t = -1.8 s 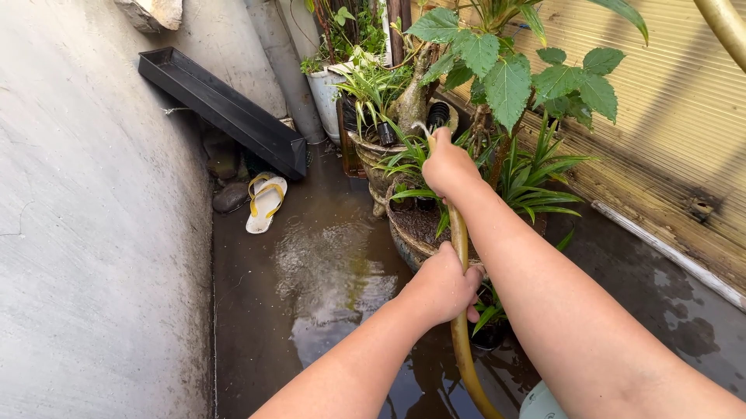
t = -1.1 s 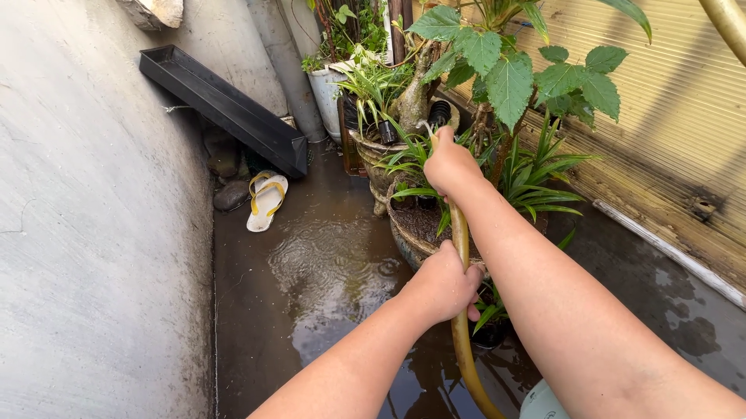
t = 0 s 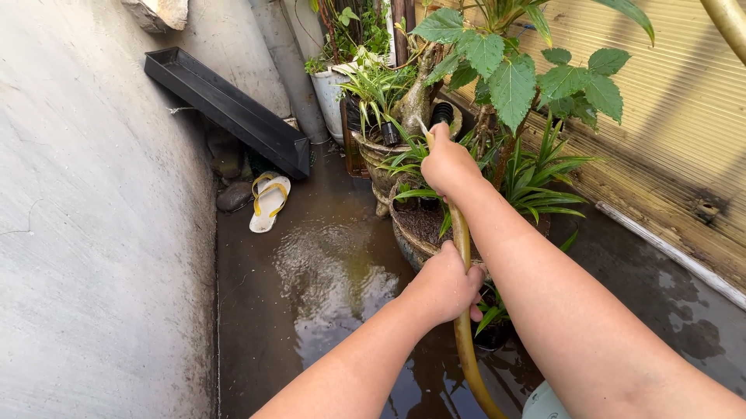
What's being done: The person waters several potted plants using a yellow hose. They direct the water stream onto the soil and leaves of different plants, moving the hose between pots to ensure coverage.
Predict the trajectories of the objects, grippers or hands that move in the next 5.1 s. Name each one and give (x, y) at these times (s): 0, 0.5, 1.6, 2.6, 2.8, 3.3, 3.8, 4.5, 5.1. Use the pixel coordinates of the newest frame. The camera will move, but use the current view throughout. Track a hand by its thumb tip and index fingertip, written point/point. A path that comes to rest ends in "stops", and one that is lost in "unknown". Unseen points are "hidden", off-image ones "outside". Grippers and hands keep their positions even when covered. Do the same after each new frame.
right hand: (435, 158)/(437, 142) (437, 165)/(439, 146) (420, 163)/(421, 145) (410, 153)/(411, 133) (412, 155)/(413, 136) (420, 153)/(421, 135) (439, 170)/(438, 152) (443, 166)/(445, 148) (439, 157)/(442, 140)

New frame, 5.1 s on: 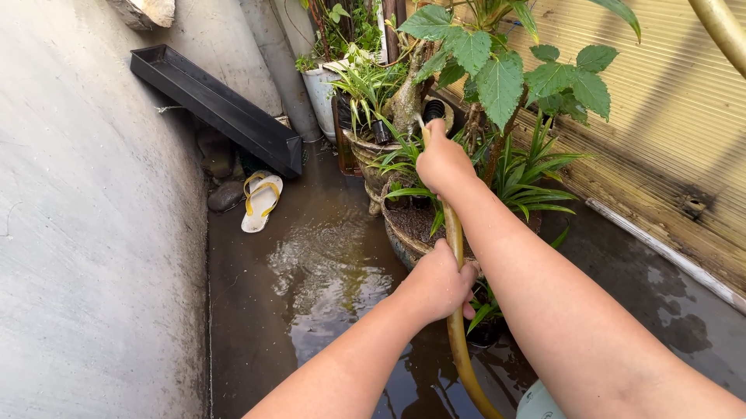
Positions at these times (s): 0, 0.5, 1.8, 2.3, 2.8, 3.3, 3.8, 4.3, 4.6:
right hand: (429, 155)/(432, 138) (430, 157)/(433, 138) (412, 146)/(415, 126) (410, 148)/(412, 127) (405, 152)/(406, 129) (399, 149)/(399, 125) (402, 156)/(403, 134) (400, 146)/(401, 123) (404, 149)/(405, 129)

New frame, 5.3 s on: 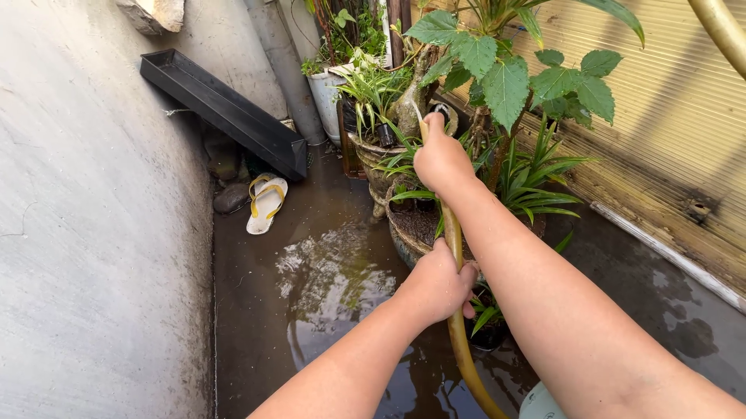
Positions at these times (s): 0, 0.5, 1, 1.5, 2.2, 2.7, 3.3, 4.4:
right hand: (424, 147)/(428, 128) (419, 142)/(422, 121) (420, 143)/(425, 121) (418, 135)/(423, 112) (418, 141)/(422, 118) (415, 141)/(419, 118) (413, 144)/(416, 121) (410, 151)/(410, 132)

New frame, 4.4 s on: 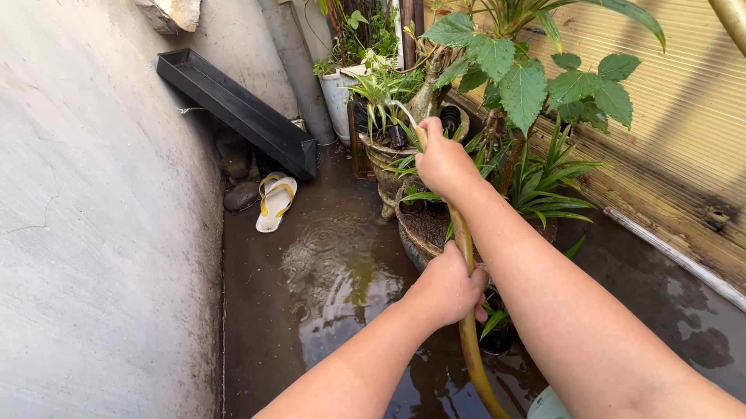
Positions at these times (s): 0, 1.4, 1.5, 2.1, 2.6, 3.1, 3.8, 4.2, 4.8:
left hand: (482, 271)/(475, 272) (483, 270)/(475, 273) (483, 269)/(474, 271) (485, 270)/(473, 271) (485, 267)/(473, 268) (485, 269)/(475, 270) (483, 269)/(474, 267) (485, 265)/(472, 263) (481, 261)/(470, 258)
right hand: (421, 153)/(422, 134) (424, 154)/(426, 134) (421, 149)/(423, 129) (433, 152)/(437, 132) (435, 146)/(439, 125) (437, 151)/(442, 133) (432, 148)/(436, 126) (429, 141)/(434, 118) (430, 129)/(435, 105)

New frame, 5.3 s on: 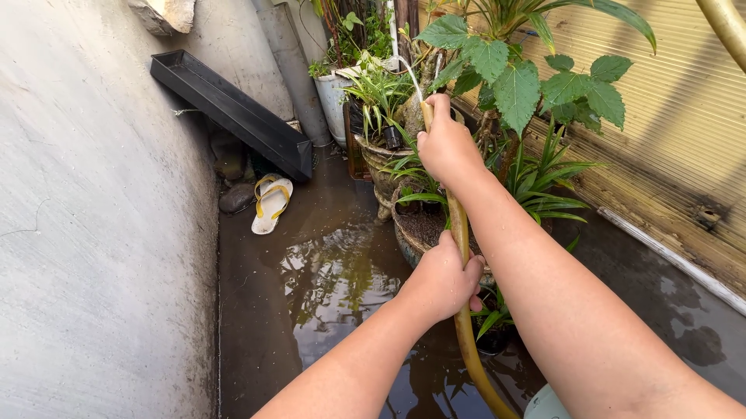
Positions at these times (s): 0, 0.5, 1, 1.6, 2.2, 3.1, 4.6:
yellow garden hose: (459, 227) (460, 229) (463, 235) (464, 238) (467, 241) stops
left hand: (478, 260)/(469, 260) (479, 265)/(469, 266) (482, 267)/(474, 269) (481, 270)/(472, 270) (484, 272)/(478, 276) stops
right hand: (424, 132)/(428, 109) (426, 137)/(429, 115) (428, 149)/(431, 127) (436, 156)/(440, 137) (424, 168)/(426, 147) (421, 176)/(420, 157) (427, 176)/(422, 160)

